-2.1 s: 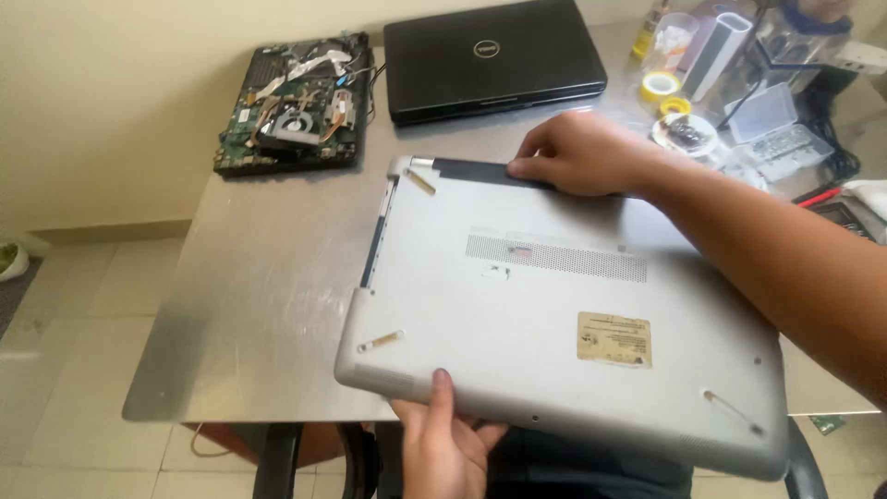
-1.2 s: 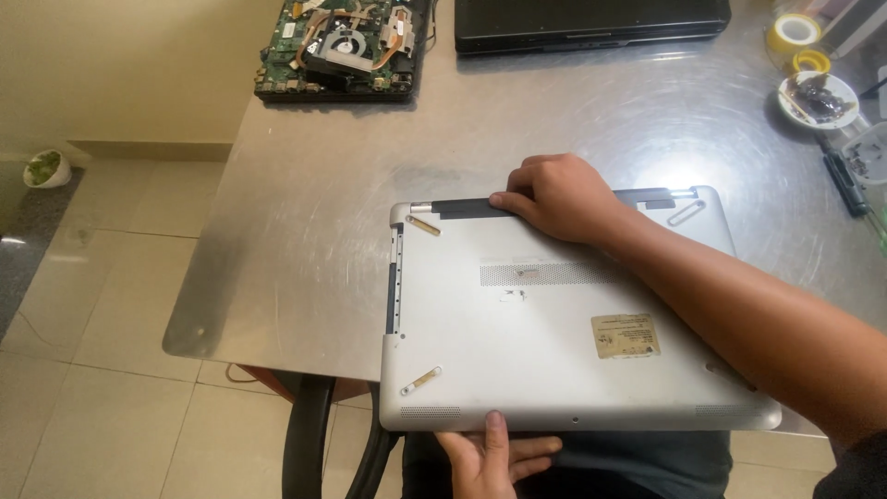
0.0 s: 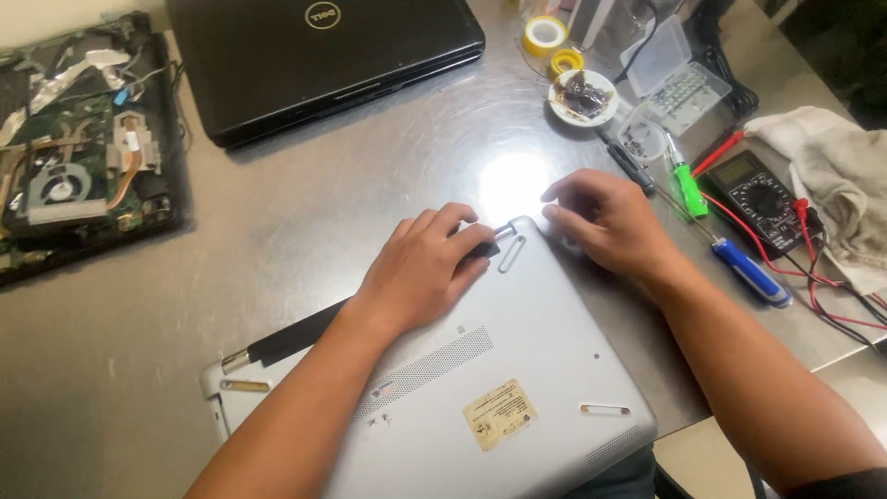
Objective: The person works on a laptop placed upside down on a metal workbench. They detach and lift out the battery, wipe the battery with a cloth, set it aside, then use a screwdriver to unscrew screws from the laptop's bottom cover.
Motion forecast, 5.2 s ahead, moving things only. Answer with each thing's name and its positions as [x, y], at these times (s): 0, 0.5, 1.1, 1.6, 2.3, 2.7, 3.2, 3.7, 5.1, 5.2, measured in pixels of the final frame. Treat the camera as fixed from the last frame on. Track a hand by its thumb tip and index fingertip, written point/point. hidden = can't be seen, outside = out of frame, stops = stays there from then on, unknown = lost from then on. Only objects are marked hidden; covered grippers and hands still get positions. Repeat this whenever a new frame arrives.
blue-handled screwdriver: [732, 255] [732, 255] [732, 255] [688, 268] [692, 303] [626, 298] stops
left hand: [482, 263]/[486, 240] [485, 279]/[490, 248] stops
right hand: [546, 206]/[545, 197] [651, 205]/[678, 198] [680, 164]/[695, 149] [667, 160]/[664, 138] [650, 204]/[648, 212] [632, 213]/[631, 221] [678, 199]/[679, 196] [644, 214]/[650, 212] [654, 146]/[653, 149] [643, 152]/[645, 143]

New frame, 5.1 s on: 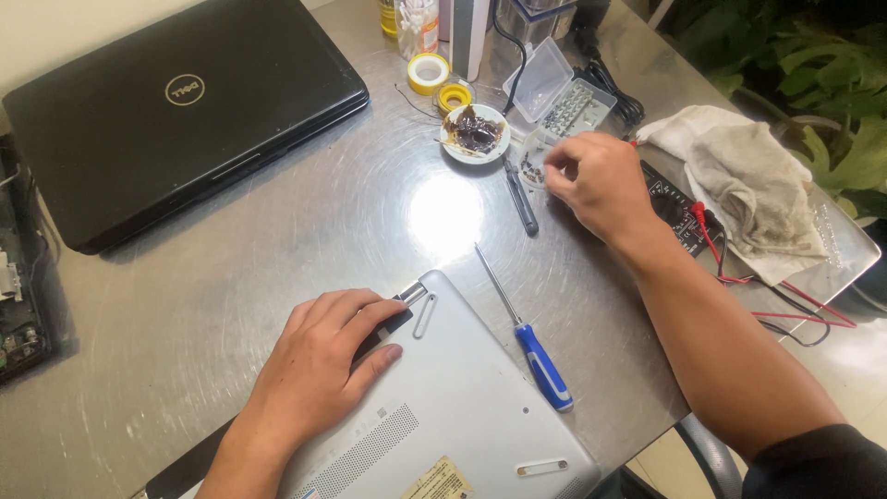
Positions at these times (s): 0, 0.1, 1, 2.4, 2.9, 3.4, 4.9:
blue-handled screwdriver: [532, 347] [532, 347] [532, 347] [523, 348] [523, 334] [490, 239] [461, 282]
left hand: [394, 347]/[401, 309] [394, 350]/[401, 308] [393, 349]/[402, 310] [394, 345]/[397, 314] [397, 342]/[405, 310] [404, 352]/[408, 314] [424, 359]/[412, 303]
right hand: [549, 167]/[549, 171] [540, 174]/[540, 166] [532, 193]/[529, 188] [488, 287]/[479, 266] [494, 294]/[466, 288] [443, 245]/[444, 280] [415, 305]/[418, 301]

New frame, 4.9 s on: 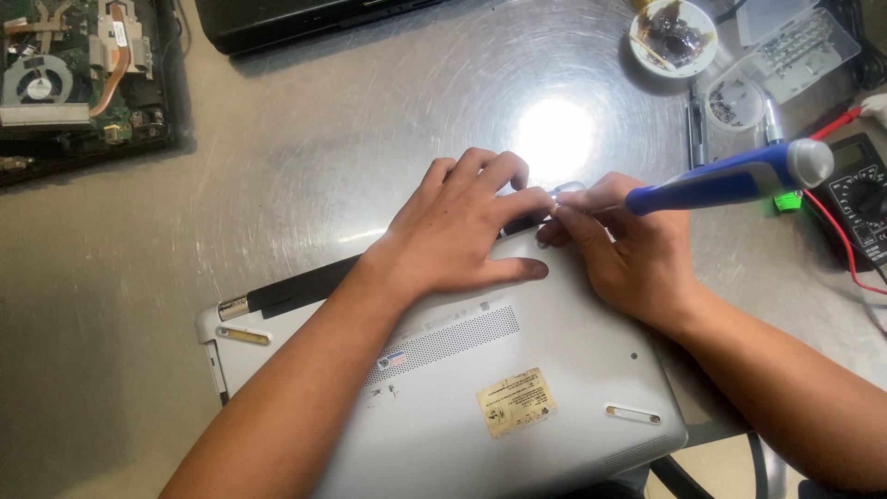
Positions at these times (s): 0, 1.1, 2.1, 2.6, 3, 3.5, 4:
long black laptop battery: [391, 263] [391, 263] [391, 250] [385, 245] [381, 242] [363, 242] [353, 206]
blue-handled screwdriver: [679, 193] [719, 183] [632, 241] [632, 240] [631, 231] stops
left hand: [544, 273]/[547, 212] [542, 294]/[520, 213] [454, 235]/[480, 190] [366, 225]/[396, 167] [260, 264]/[277, 225] [248, 287]/[278, 250] [246, 257]/[258, 229]
right hand: [566, 212]/[573, 208] [595, 196]/[599, 190] [625, 191]/[613, 202] [626, 178]/[595, 182] [626, 140]/[614, 133] [371, 267]/[346, 234] [368, 235]/[348, 189]

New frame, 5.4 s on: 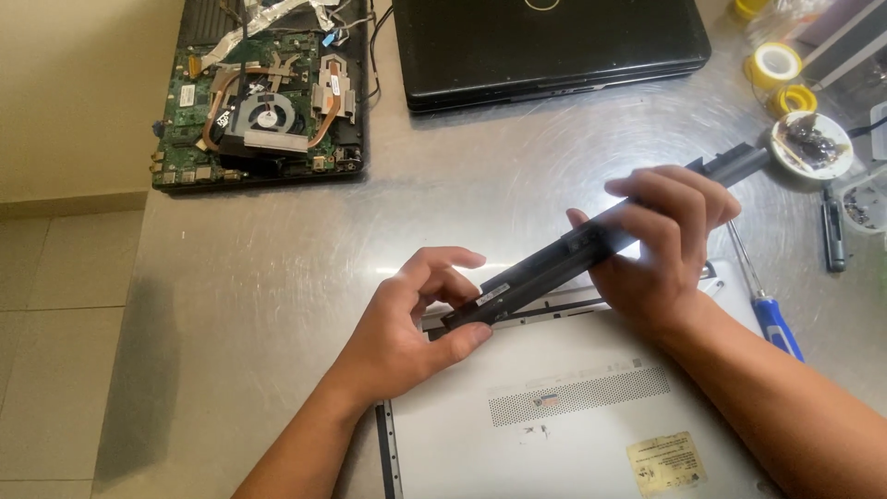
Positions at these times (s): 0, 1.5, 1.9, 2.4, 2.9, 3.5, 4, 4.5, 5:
long black laptop battery: [603, 238] [561, 296] [564, 306] [648, 391] [605, 339] [567, 299] [460, 233] [476, 253] [446, 273]
stained off-white cloth: hidden hidden hidden outside outside outside [527, 340] [531, 338] [527, 356]
left hand: [483, 333]/[481, 265] [525, 335]/[536, 312] [526, 343]/[543, 318] [614, 408]/[628, 390] [564, 352]/[579, 350] [534, 322]/[561, 277] [438, 273]/[457, 216] [447, 301]/[462, 226] [427, 298]/[425, 248]
right hand: [579, 210]/[608, 217] [535, 238]/[520, 222] [859, 208]/outside outside outside outside [541, 396]/[532, 258] [541, 342]/[524, 317] [513, 419]/[505, 368]

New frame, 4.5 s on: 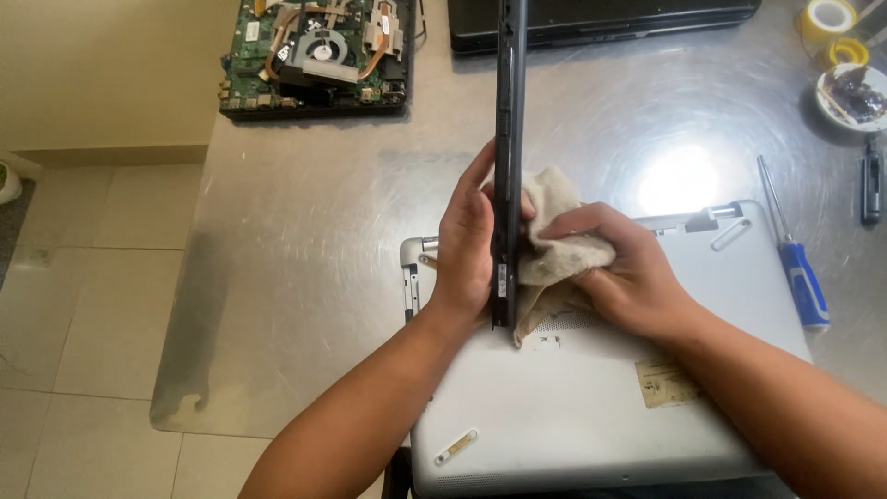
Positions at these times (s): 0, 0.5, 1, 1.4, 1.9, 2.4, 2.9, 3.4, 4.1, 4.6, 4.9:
long black laptop battery: [507, 159] [479, 177] [460, 173] [470, 190] [469, 182] [462, 162] [471, 146] [468, 156] [480, 193] [487, 199] [488, 200]
stained off-white cloth: [552, 249] [547, 261] [549, 270] [553, 274] [551, 280] [542, 270] [551, 283] [643, 185] [586, 208] [602, 201] [599, 198]
left hand: [479, 194]/[496, 141] [460, 194]/[461, 156] [439, 195]/[445, 154] [450, 202]/[466, 166] [435, 198]/[463, 158] [458, 196]/[468, 156] [462, 182]/[491, 159] [487, 187]/[449, 154] [495, 202]/[467, 178] [509, 214]/[475, 185] [507, 212]/[481, 187]
right hand: [561, 255]/[547, 229] [529, 313]/[525, 274] [515, 335]/[518, 301] [521, 328]/[529, 302] [519, 347]/[519, 318] [526, 348]/[518, 314] [554, 306]/[555, 260] [712, 144]/[693, 153] [611, 152]/[584, 163] [623, 149]/[626, 123] [613, 152]/[613, 129]

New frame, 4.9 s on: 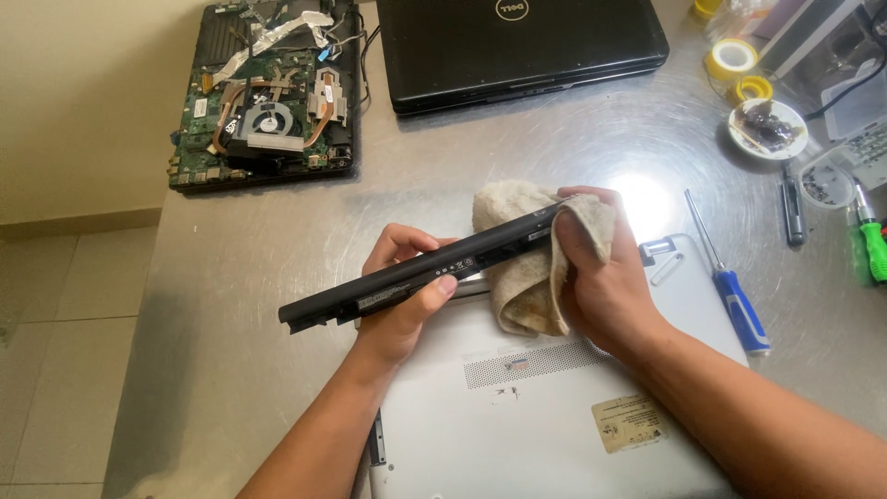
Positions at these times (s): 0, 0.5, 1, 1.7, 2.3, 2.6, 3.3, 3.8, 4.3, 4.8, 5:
long black laptop battery: [434, 265] [436, 262] [436, 260] [417, 285] [403, 247] [422, 255] [434, 310] [457, 338] [455, 343] [463, 351] [456, 348]
stained off-white cloth: [538, 256] [540, 257] [551, 259] [522, 250] [572, 219] [625, 220] [568, 232] [532, 246] [543, 245] [555, 258] [559, 258]
left hand: [452, 277]/[427, 251] [455, 274]/[432, 248] [457, 273]/[427, 249] [464, 275]/[425, 259] [415, 251]/[394, 241] [410, 261]/[399, 251] [437, 247]/[479, 213] [480, 284]/[526, 282] [490, 277]/[523, 305] [503, 285]/[528, 324] [496, 285]/[534, 308]
right hand: [542, 216]/[545, 188] [538, 223]/[539, 197] [589, 197]/[568, 167] [495, 323]/[501, 281] [608, 230]/[618, 211] [678, 213]/[697, 202] [589, 231]/[620, 191] [535, 260]/[546, 197] [562, 235]/[534, 214] [563, 224]/[549, 213] [588, 195]/[567, 190]

